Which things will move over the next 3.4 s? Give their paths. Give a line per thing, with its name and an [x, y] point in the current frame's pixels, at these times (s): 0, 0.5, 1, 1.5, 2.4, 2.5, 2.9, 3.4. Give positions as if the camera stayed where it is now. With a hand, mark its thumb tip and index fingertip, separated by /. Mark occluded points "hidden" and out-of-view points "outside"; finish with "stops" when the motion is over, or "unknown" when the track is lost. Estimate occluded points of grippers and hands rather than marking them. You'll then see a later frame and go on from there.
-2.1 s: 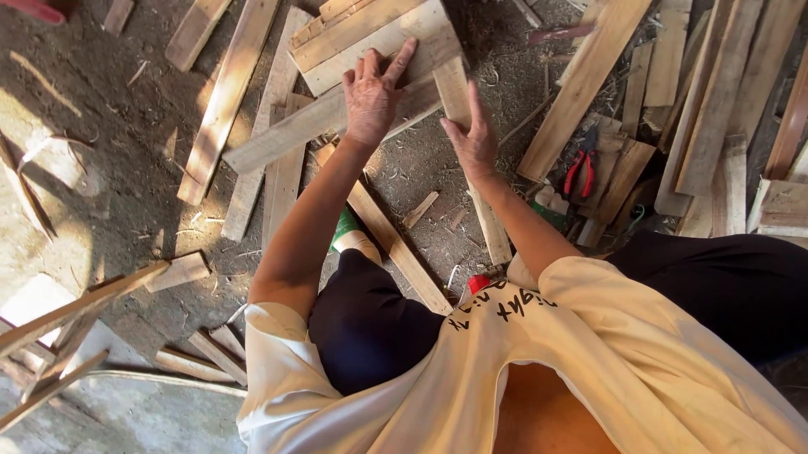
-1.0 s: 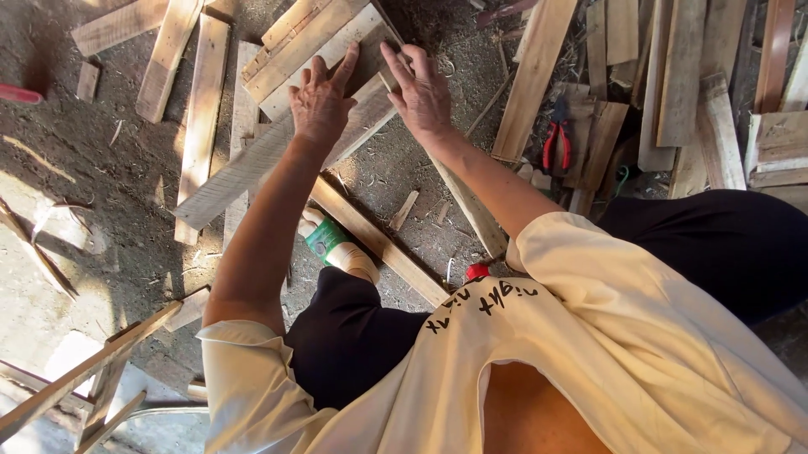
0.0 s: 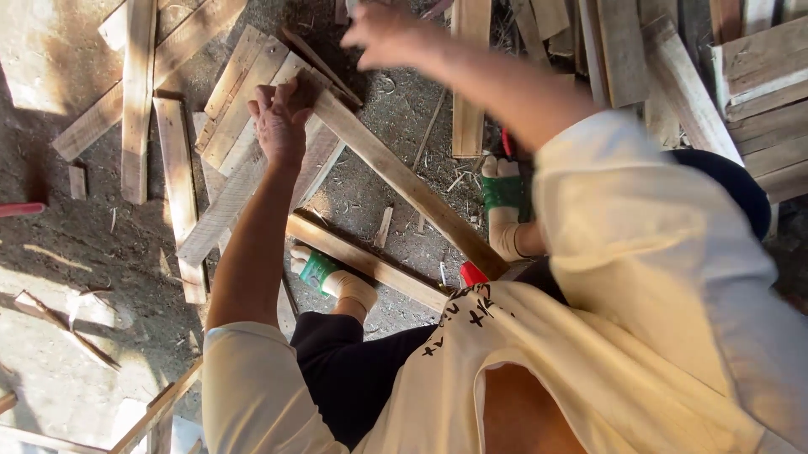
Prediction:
wide tan wooden plank: [468, 101] [468, 101] [518, 54] [600, 58] [591, 69] stops
right hand: [365, 61]/[346, 46] [482, 88]/[503, 47] [527, 76]/[526, 68] [538, 64]/[527, 42] [494, 53]/[476, 46] [510, 57]/[483, 39] [509, 69]/[506, 55] [517, 130]/[515, 88]

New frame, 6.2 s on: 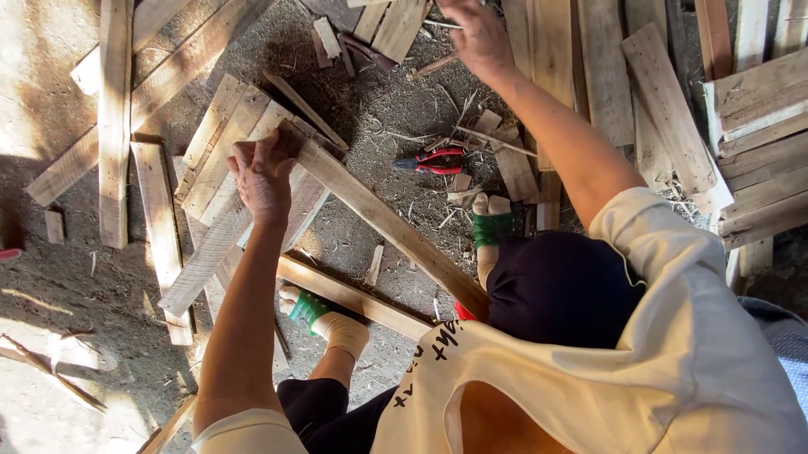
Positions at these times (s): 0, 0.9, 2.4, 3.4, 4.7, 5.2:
short brown stick: [437, 64] [474, 56] [474, 56] [432, 88] [399, 155] [399, 155]
right hand: [456, 26]/[444, 14] [520, 13]/outside [479, 57]/[474, 50] [453, 72]/[452, 70] [483, 74]/[469, 55] [473, 79]/[468, 72]

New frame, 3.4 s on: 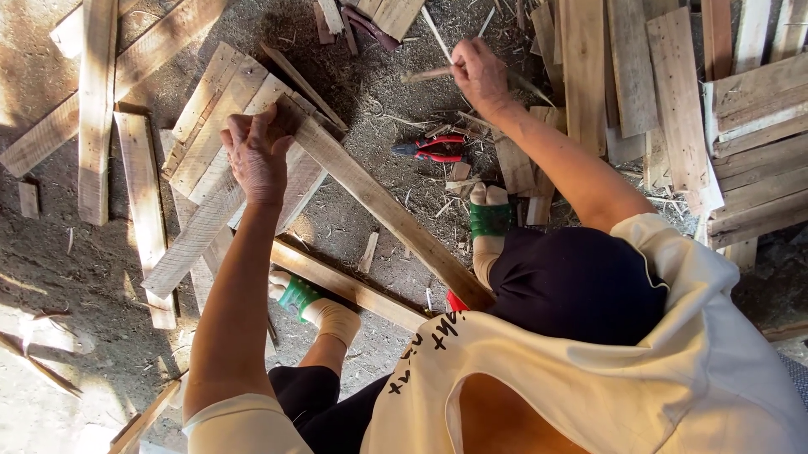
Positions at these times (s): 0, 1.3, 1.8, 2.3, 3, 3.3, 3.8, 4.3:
short brown stick: [436, 73] [400, 140] stops
right hand: [457, 58]/[457, 56] [488, 62]/[475, 41] [477, 68]/[472, 60] [486, 49]/[490, 49] [484, 50]/[479, 49] [490, 49]/[487, 52] [463, 51]/[465, 58] [459, 64]/[453, 57]

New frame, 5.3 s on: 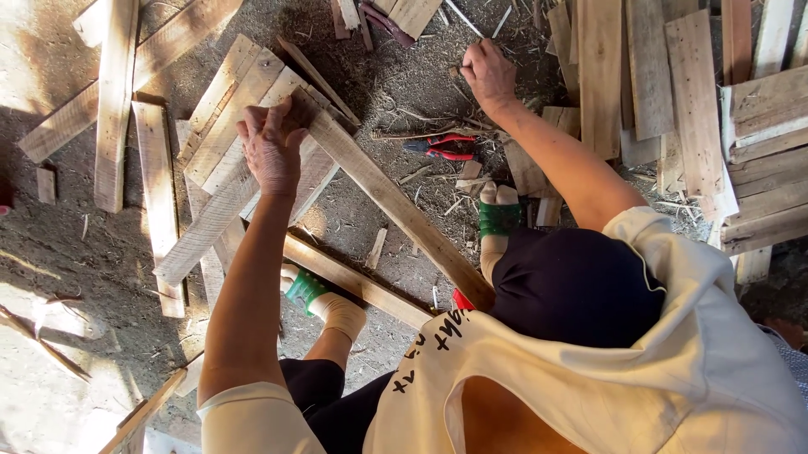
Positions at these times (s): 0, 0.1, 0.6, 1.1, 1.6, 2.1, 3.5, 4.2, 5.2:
right hand: [466, 63]/[470, 56] [471, 62]/[472, 61] [470, 63]/[474, 62] [478, 53]/[475, 56] [471, 60]/[474, 65] [480, 50]/[481, 54] [512, 45]/[507, 47] [510, 50]/[510, 54] unknown

